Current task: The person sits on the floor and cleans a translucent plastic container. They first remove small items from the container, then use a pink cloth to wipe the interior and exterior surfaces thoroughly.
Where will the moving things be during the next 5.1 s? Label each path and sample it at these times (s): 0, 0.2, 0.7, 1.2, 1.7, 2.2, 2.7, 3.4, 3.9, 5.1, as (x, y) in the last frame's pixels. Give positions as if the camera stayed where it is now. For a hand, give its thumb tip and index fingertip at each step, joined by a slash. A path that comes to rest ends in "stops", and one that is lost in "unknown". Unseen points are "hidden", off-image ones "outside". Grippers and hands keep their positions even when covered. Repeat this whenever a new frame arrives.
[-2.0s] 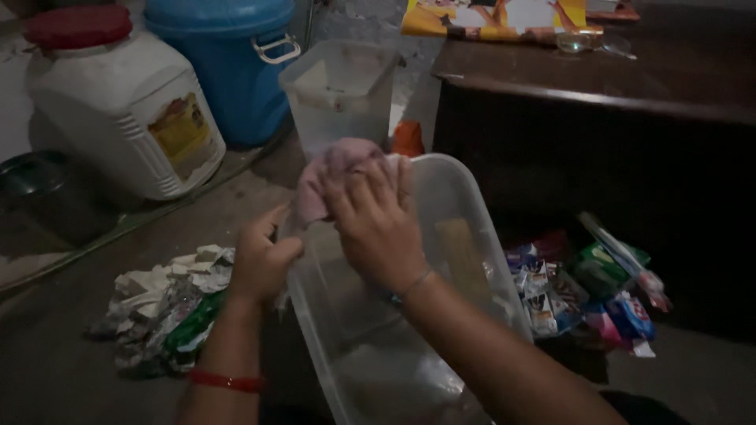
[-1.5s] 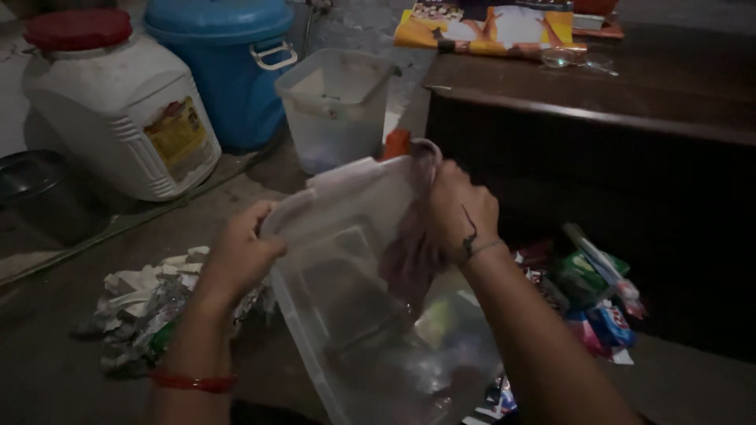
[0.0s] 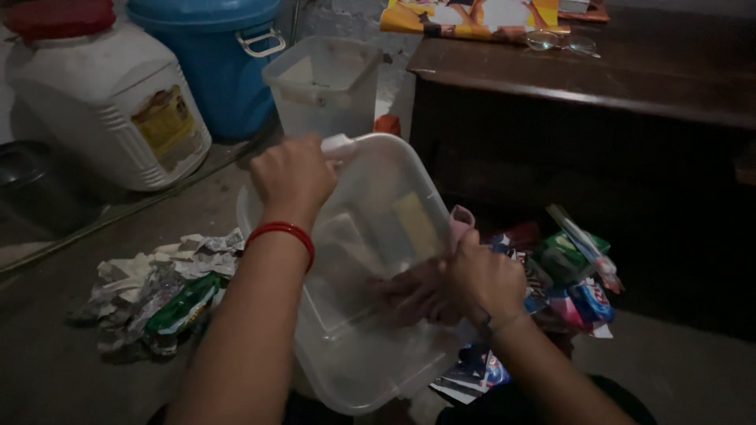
large translucent plastic container with red handles: (354, 272) (359, 273) (367, 284) (355, 270) (371, 280) (381, 281) (388, 284) (378, 291) (398, 299) (402, 291)
pink cloth: (423, 283) (418, 267) (401, 229) (412, 253) (429, 277) (429, 235) (424, 234) (420, 242) (386, 246) (427, 267)
left hand: (333, 159)/(313, 151) (337, 166)/(311, 158) (341, 171)/(320, 165) (321, 162)/(298, 159) (315, 177)/(296, 171) (292, 198)/(289, 206) (270, 238)/(283, 226) (326, 204)/(311, 141) (334, 193)/(341, 185) (331, 206)/(344, 180)
right hand: (442, 260)/(474, 249) (426, 216)/(442, 178) (373, 153)/(381, 127) (410, 214)/(434, 194) (455, 245)/(457, 224) (427, 205)/(429, 177) (429, 195)/(424, 176) (419, 209)/(422, 188) (360, 200)/(359, 172) (447, 200)/(446, 195)

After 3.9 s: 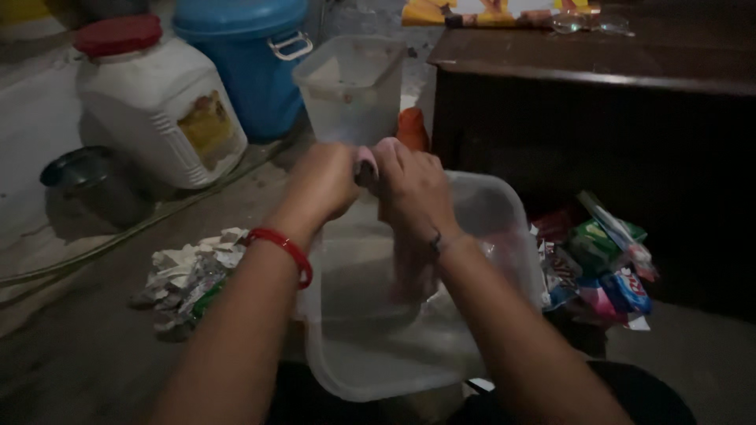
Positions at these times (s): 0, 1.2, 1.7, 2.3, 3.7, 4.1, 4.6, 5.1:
large translucent plastic container with red handles: (416, 283) (418, 274) (403, 277) (386, 264) (383, 286) (377, 278) (384, 279) (377, 282)
pink cloth: (404, 230) (447, 253) (422, 265) (421, 276) (395, 255) (392, 258) (392, 275) (395, 242)
left hand: (353, 179)/(361, 172) (348, 190)/(362, 165) (327, 198)/(342, 171) (300, 213)/(329, 184) (289, 227)/(310, 200) (285, 227)/(308, 198) (292, 222)/(314, 198) (287, 227)/(308, 201)
right hand: (379, 185)/(377, 158) (467, 185)/(467, 181) (403, 220)/(416, 194) (400, 258)/(390, 237) (371, 261)/(373, 244) (367, 254)/(367, 239) (362, 253)/(369, 243) (385, 197)/(380, 202)

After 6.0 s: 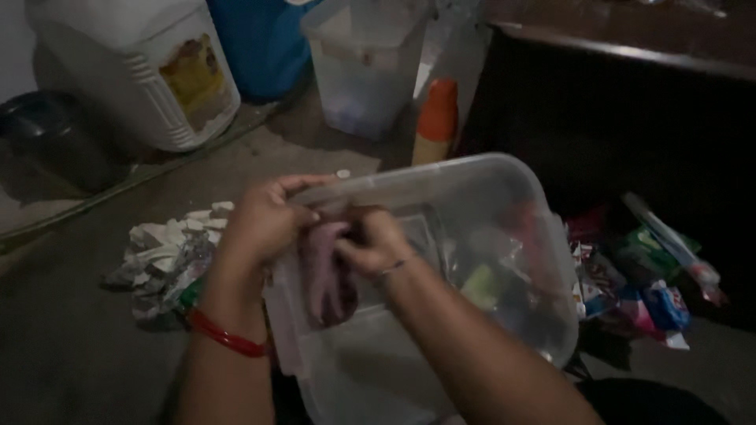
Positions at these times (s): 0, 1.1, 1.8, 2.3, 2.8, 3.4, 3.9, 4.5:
large translucent plastic container with red handles: (419, 293) (418, 281) (429, 285) (429, 300) (466, 334) (485, 285) (467, 272) (463, 278)
pink cloth: (328, 269) (350, 223) (356, 215) (454, 211) (479, 231) (460, 202) (503, 202) (403, 167)
left hand: (316, 212)/(338, 182) (326, 165)/(339, 170) (324, 172)/(334, 197) (338, 244)/(344, 215) (472, 315)/(454, 231) (447, 211)/(432, 165) (396, 241)/(375, 181) (376, 229)/(363, 198)
right hand: (348, 204)/(338, 202) (335, 218)/(374, 175) (347, 220)/(350, 174) (480, 149)/(492, 138) (506, 173)/(510, 165) (456, 188)/(449, 152) (512, 131)/(531, 116) (397, 190)/(386, 154)

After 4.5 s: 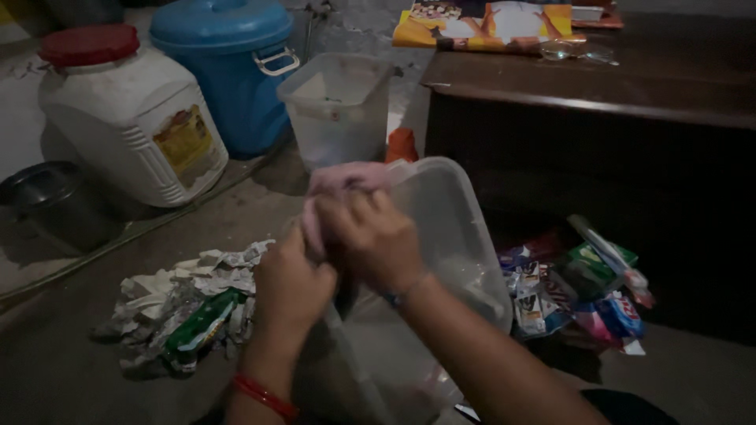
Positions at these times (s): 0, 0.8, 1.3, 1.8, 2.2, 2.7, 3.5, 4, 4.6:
large translucent plastic container with red handles: (402, 295) (399, 297) (378, 322) (356, 322) (347, 310) (372, 310) (363, 303) (380, 324) (387, 335)
pink cloth: (337, 207) (431, 242) (381, 232) (309, 237) (379, 252) (408, 280) (405, 266) (433, 281) (399, 206)
left hand: (326, 258)/(314, 234) (358, 282)/(337, 253) (346, 288)/(324, 222) (273, 285)/(266, 221) (268, 280)/(252, 202) (305, 268)/(314, 187) (290, 263)/(286, 182) (303, 292)/(298, 205) (340, 293)/(341, 240)
right hand: (335, 225)/(321, 198) (452, 177)/(464, 178) (381, 192)/(385, 183) (302, 208)/(299, 193) (397, 216)/(401, 208) (447, 240)/(446, 217) (431, 221)/(438, 212) (479, 242)/(482, 229) (398, 203)/(397, 189)

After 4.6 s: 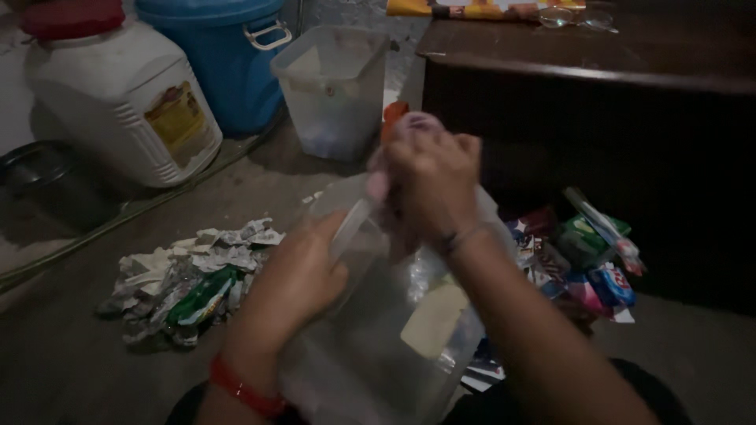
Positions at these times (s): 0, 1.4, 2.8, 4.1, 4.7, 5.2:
large translucent plastic container with red handles: (384, 307) (347, 273) (331, 261) (379, 281) (379, 290) (382, 298)
pink cloth: (396, 177) (385, 213) (382, 240) (359, 256) (338, 272) (349, 283)
left hand: (337, 266)/(337, 213) (269, 255)/(258, 208) (229, 229)/(233, 173) (276, 241)/(290, 183) (283, 236)/(298, 187) (279, 234)/(290, 180)
right hand: (395, 174)/(394, 160) (418, 177)/(421, 158) (411, 201)/(422, 190) (345, 260)/(361, 217) (321, 273)/(317, 247) (349, 290)/(335, 275)

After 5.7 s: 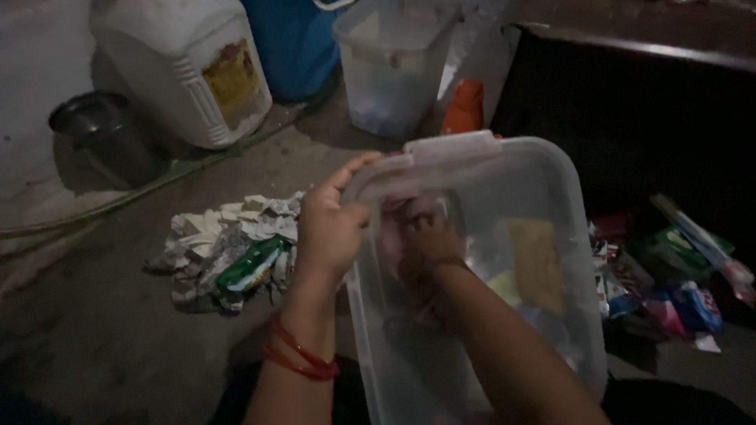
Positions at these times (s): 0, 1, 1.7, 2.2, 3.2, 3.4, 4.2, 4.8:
large translucent plastic container with red handles: (472, 283) (471, 291) (468, 283) (476, 289) (466, 267) (462, 262) (463, 259) (469, 278)
pink cloth: (408, 242) (409, 320) (413, 225) (398, 245) (433, 213) (427, 214) (391, 286) (446, 306)
left hand: (360, 215)/(377, 158) (365, 224)/(381, 166) (353, 213)/(368, 154) (370, 215)/(393, 162) (371, 229)/(392, 176) (369, 222)/(385, 169) (375, 233)/(392, 177) (374, 231)/(393, 179)
right hand: (409, 259)/(413, 230) (405, 297)/(392, 298) (426, 239)/(414, 211) (390, 258)/(377, 236) (421, 216)/(426, 205) (412, 233)/(417, 222) (367, 287)/(366, 282) (434, 282)/(437, 273)

